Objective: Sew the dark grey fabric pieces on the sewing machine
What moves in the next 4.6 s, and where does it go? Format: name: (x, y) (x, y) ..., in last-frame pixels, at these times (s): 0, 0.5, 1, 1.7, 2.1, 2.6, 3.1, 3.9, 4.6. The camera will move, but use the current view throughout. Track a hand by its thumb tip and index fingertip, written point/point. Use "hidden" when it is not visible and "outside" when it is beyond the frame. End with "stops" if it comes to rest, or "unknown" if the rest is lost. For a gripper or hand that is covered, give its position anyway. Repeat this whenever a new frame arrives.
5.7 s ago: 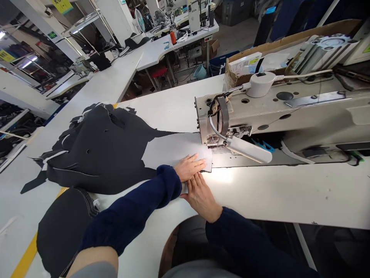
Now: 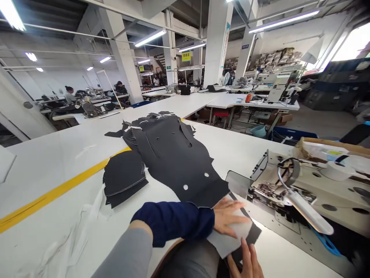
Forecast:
large dark grey fabric panel: (188, 168) (183, 160) (184, 157) (185, 152) (186, 149) (190, 151) (187, 151) (186, 150) (184, 150)
small rounded grey fabric piece: (227, 228) (217, 211) (210, 198) (212, 185) (214, 185) (217, 184) (217, 186) (218, 181) (220, 174)
left hand: (237, 238)/(246, 224) (249, 233)/(248, 220) (244, 213)/(242, 210) (242, 193)/(241, 193) (242, 192)/(241, 194) (226, 217)/(235, 213) (227, 214)/(238, 216) (233, 207)/(236, 209) (242, 201)/(241, 200)

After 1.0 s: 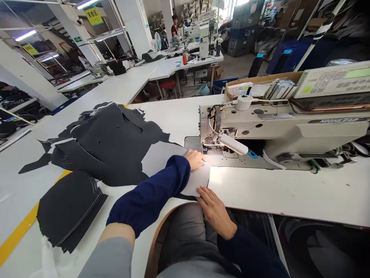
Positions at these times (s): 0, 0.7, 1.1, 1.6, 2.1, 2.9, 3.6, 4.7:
large dark grey fabric panel: (124, 148) (127, 141) (127, 138) (131, 137) (129, 140) (128, 139) (126, 140) (119, 144)
small rounded grey fabric piece: (175, 168) (175, 156) (177, 155) (178, 153) (178, 155) (178, 149) (179, 143) (178, 140)
left hand: (204, 164)/(203, 162) (200, 148)/(200, 149) (200, 148)/(200, 149) (192, 176)/(198, 168) (193, 173)/(201, 168) (196, 164)/(199, 164) (201, 155)/(201, 154) (187, 151)/(190, 145)
right hand: (203, 201)/(196, 199) (202, 178)/(196, 179) (206, 180)/(197, 178) (203, 180)/(197, 178) (184, 190)/(187, 178) (184, 180)/(189, 169) (193, 166)/(192, 159) (209, 169)/(207, 164)

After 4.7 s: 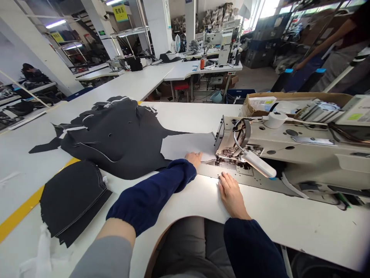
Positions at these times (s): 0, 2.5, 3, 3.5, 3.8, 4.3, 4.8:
large dark grey fabric panel: hidden (123, 129) (146, 156) (148, 157) (148, 157) (137, 149) (135, 148)
small rounded grey fabric piece: (73, 197) (73, 197) (73, 197) (65, 181) (58, 169) (191, 182) (190, 181)
left hand: (197, 160)/(201, 154) (144, 150)/(145, 150) (123, 189)/(122, 177) unknown

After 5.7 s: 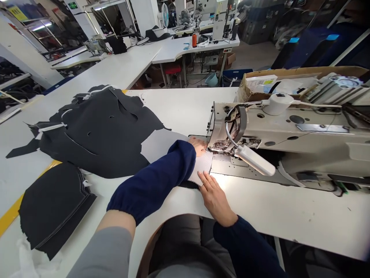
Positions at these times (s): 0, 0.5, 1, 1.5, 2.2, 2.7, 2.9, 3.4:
small rounded grey fabric piece: (175, 154) (176, 155) (178, 157) (178, 155) (178, 148) (178, 140) stops
left hand: (204, 150)/(203, 150) (206, 158)/(208, 150) (188, 180)/(200, 177) (195, 178)/(203, 173) (201, 166)/(207, 162) (204, 155)/(209, 152) (203, 154)/(207, 149) (201, 153)/(208, 150)
right hand: (207, 189)/(201, 190) (208, 189)/(202, 190) (186, 202)/(189, 189) (180, 197)/(188, 182) (190, 177)/(194, 169) (195, 167)/(196, 158) (196, 173)/(197, 163) (199, 201)/(199, 188)

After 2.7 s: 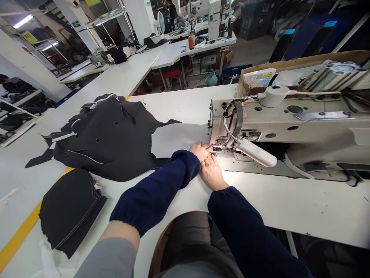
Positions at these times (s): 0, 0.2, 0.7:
right hand: (199, 165)/(200, 157) (200, 171)/(201, 161) (206, 198)/(204, 186)

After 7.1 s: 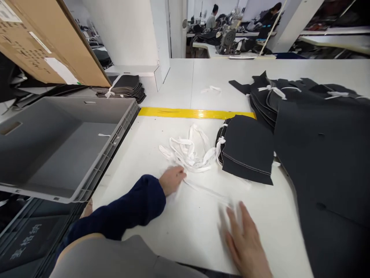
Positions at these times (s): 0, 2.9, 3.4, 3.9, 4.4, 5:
large dark grey fabric panel: (330, 174) (330, 174) (330, 174) (330, 174) (330, 174) (345, 193)
small rounded grey fabric piece: (249, 145) (249, 145) (249, 145) (254, 151) (298, 212) outside
left hand: (181, 179)/(188, 172) outside (262, 200)/(272, 184) (250, 171)/(249, 157) unknown
right hand: (227, 227)/(227, 207) outside unknown

